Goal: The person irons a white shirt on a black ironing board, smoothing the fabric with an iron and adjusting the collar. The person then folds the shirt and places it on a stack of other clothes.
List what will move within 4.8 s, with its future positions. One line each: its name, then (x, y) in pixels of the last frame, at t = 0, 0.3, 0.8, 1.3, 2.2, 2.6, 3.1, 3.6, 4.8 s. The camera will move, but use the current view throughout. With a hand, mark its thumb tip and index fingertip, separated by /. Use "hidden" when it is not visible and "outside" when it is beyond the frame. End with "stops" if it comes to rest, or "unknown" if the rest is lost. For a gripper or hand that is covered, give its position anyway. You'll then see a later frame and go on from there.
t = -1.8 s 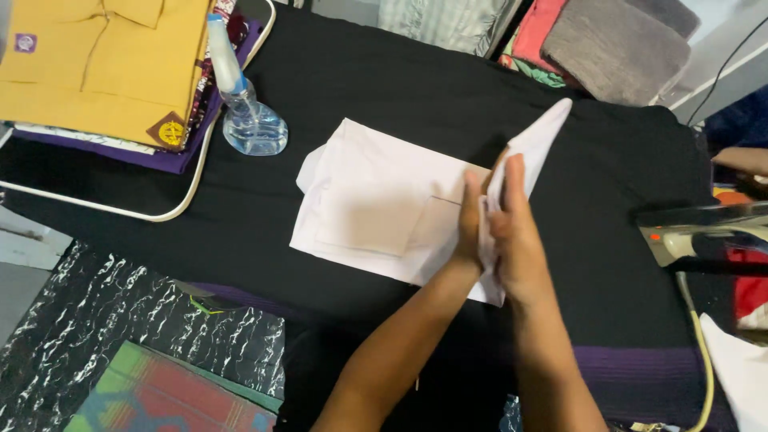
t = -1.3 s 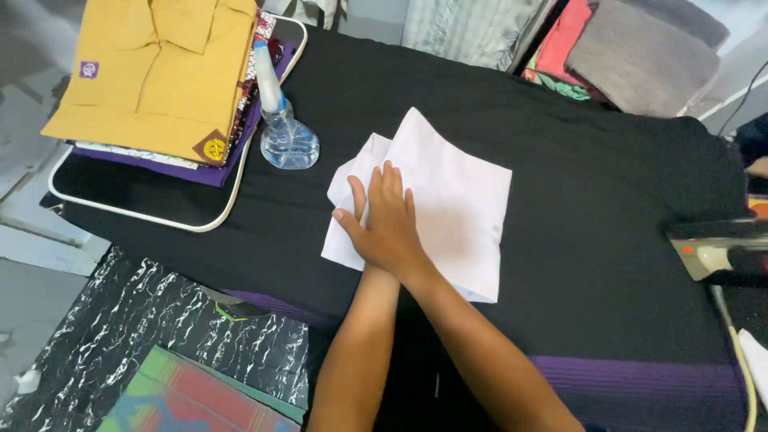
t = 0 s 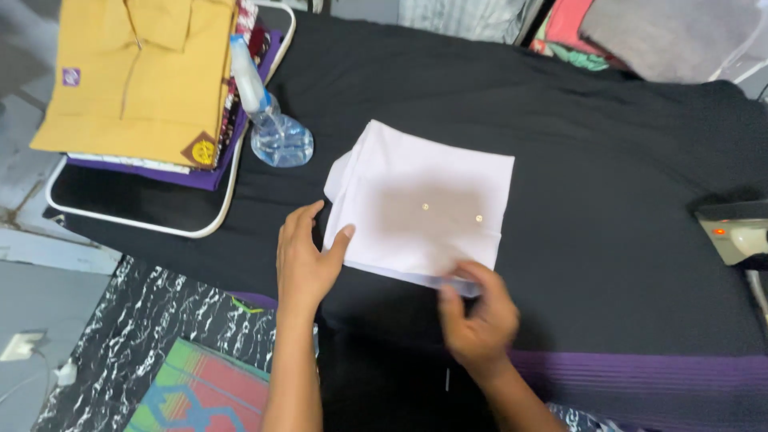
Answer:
white collared shirt with badge: (420, 210) (419, 208) (423, 212) (438, 206) (450, 222) (527, 245) (538, 249) (528, 252) (528, 252)
corded electric iron: (738, 234) (738, 234) (738, 234) (738, 234) (738, 234) (738, 234) (738, 234) (738, 234) outside
left hand: (349, 231)/(320, 207) (351, 239)/(328, 228) (349, 241)/(334, 235) (384, 215)/(349, 175) (519, 167)/(518, 162) (607, 178)/(611, 166) (633, 194)/(644, 190) (622, 204)/(646, 171) (481, 173)/(464, 155)
right hand: (446, 286)/(460, 263) (470, 310)/(502, 279) (490, 298)/(498, 268) (506, 311)/(515, 297) (507, 303)/(518, 315) (612, 319)/(622, 336) (547, 329)/(614, 287) (546, 332)/(612, 288) outside

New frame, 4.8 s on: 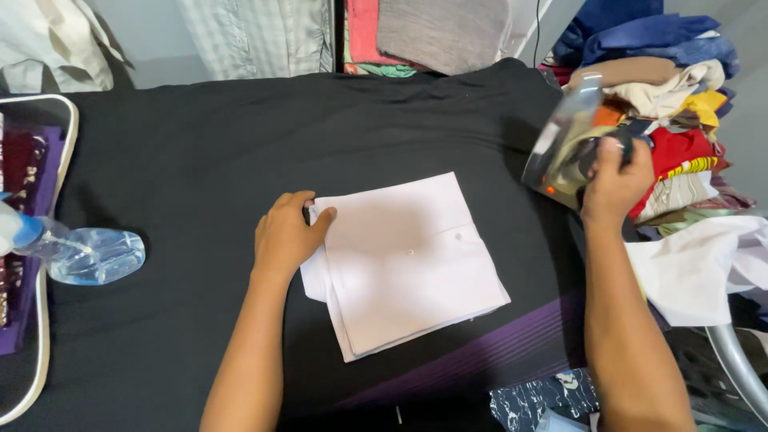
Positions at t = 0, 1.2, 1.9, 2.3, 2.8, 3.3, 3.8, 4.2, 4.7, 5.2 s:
corded electric iron: (578, 154) (444, 199) (427, 197) (446, 209) (413, 221) (412, 214) (428, 200) (462, 194) (463, 200) (452, 195)
left hand: (329, 212)/(309, 198) (314, 218)/(308, 207) (320, 224)/(308, 214) (327, 228)/(308, 215) (325, 230)/(306, 215) (321, 237)/(306, 215) (330, 229)/(305, 201) (327, 219)/(308, 201) (324, 218)/(308, 203) (319, 216)/(319, 205)
right hand: (611, 141)/(611, 144) (411, 198)/(428, 183) (396, 187)/(417, 173) (416, 214)/(439, 199) (385, 231)/(403, 218) (378, 221)/(398, 203) (395, 198)/(419, 181) (430, 180)/(458, 170) (431, 195)/(452, 179) (418, 186)/(443, 173)

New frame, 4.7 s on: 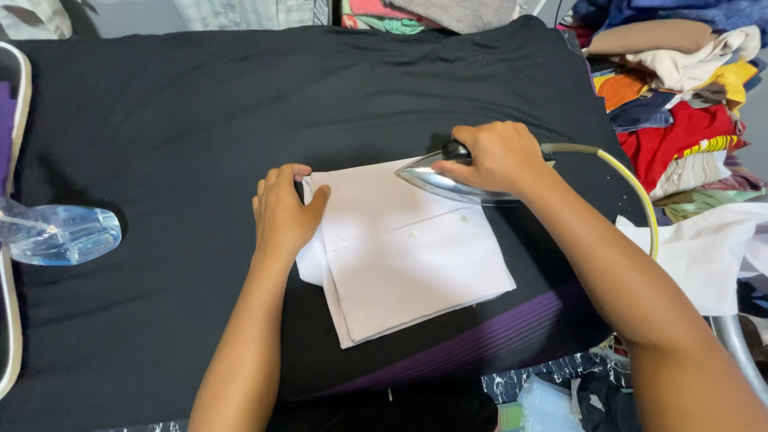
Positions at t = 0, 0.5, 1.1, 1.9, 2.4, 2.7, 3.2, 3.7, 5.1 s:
corded electric iron: (470, 174) (459, 169) (410, 176) (483, 177) (504, 234) (504, 244) (501, 271) (488, 268) (435, 291)
left hand: (325, 192)/(308, 175) (319, 189)/(319, 177) (315, 187)/(308, 185) (311, 190)/(309, 188) (388, 232)/(378, 194) (416, 308)/(388, 238) (415, 324)/(384, 244) (378, 351)/(380, 302) (358, 347)/(347, 349)
right hand: (440, 169)/(463, 152) (427, 159)/(453, 145) (373, 175)/(392, 154) (451, 160)/(480, 152) (482, 225)/(505, 212) (477, 236)/(502, 227) (476, 270)/(497, 254) (459, 258)/(498, 253) (408, 325)/(428, 299)

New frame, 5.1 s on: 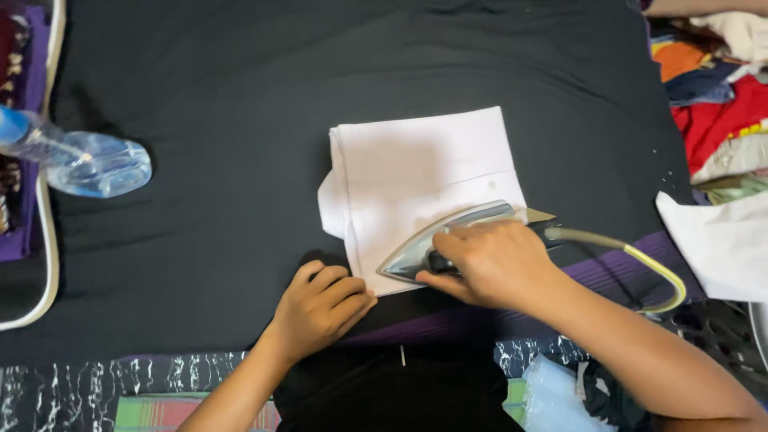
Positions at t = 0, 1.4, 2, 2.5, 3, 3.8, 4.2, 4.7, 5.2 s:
corded electric iron: (458, 248) (533, 258) (522, 252) (544, 244) (530, 194) (549, 223) (542, 239) (506, 240) (473, 244)
left hand: (376, 295)/(365, 297) (433, 274)/(390, 210) (464, 266)/(427, 197) (468, 273)/(428, 198) (468, 274)/(428, 199) (465, 276)/(427, 200) (447, 284)/(418, 207) (390, 309)/(386, 255) (369, 305)/(370, 299)
right hand: (428, 279)/(450, 255) (518, 234)/(552, 231) (509, 229)/(541, 228) (551, 199)/(583, 211) (534, 141)/(562, 156) (550, 180)/(583, 192) (527, 225)/(554, 220) (477, 238)/(516, 238) (440, 260)/(472, 248)

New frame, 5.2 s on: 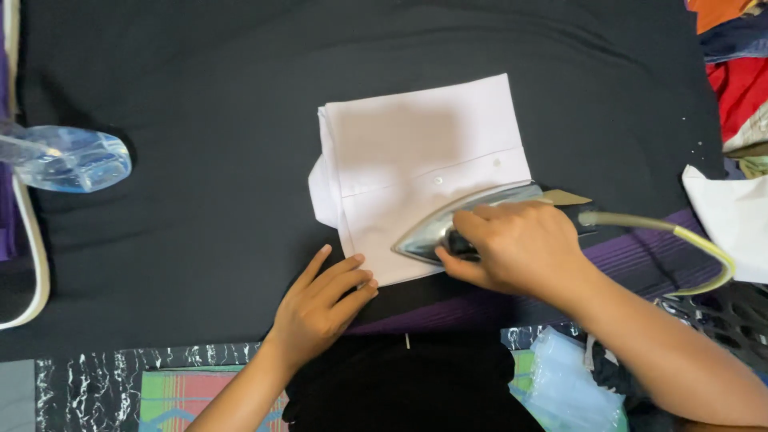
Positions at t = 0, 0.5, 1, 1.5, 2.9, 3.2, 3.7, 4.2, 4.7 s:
white collared shirt with badge: (422, 178) (422, 178) (422, 178) (422, 178) (422, 178) (424, 185) (456, 149) outside (411, 160)
corded electric iron: (480, 226) (474, 237) (528, 226) (576, 223) (692, 144) stops
left hand: (371, 293)/(372, 286) (371, 295)/(368, 291) (370, 294)/(369, 291) (370, 295)/(369, 294) (487, 117)/(479, 78) (487, 100)/(480, 85) (481, 19)/(483, 6) outside (337, 262)/(341, 262)
right hand: (445, 245)/(479, 231) (441, 254)/(471, 243) (494, 231)/(532, 224) (551, 212)/(592, 208) (676, 220)/(687, 220) (520, 235)/(533, 232) (559, 201)/(559, 187) outside (492, 237)/(487, 231)

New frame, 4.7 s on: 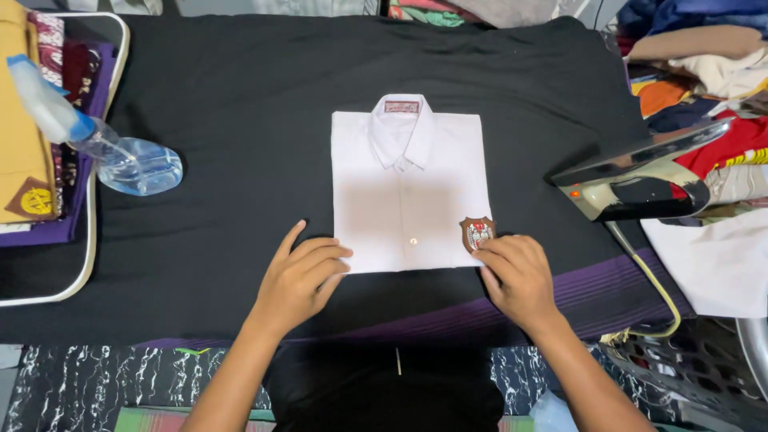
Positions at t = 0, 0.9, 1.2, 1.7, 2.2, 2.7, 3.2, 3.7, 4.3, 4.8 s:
corded electric iron: (640, 180) (640, 180) (618, 159) (484, 178) (467, 167) (467, 163) (481, 161) (478, 131) (488, 196) (486, 206)
left hand: (343, 269)/(346, 269) (436, 265)/(416, 206) (438, 270)/(421, 215) (408, 178)/(377, 128) (405, 180)/(378, 129) (405, 180)/(373, 131) (405, 180)/(371, 133) (411, 186)/(371, 132) stops
right hand: (480, 259)/(474, 252) (657, 213)/(673, 202) (666, 159)/(667, 156) (481, 136)/(506, 134) (460, 119)/(473, 116) (460, 113)/(475, 110) (474, 114)/(491, 115) (479, 79)/(493, 75) (484, 151)/(492, 142) (477, 160)/(489, 154)

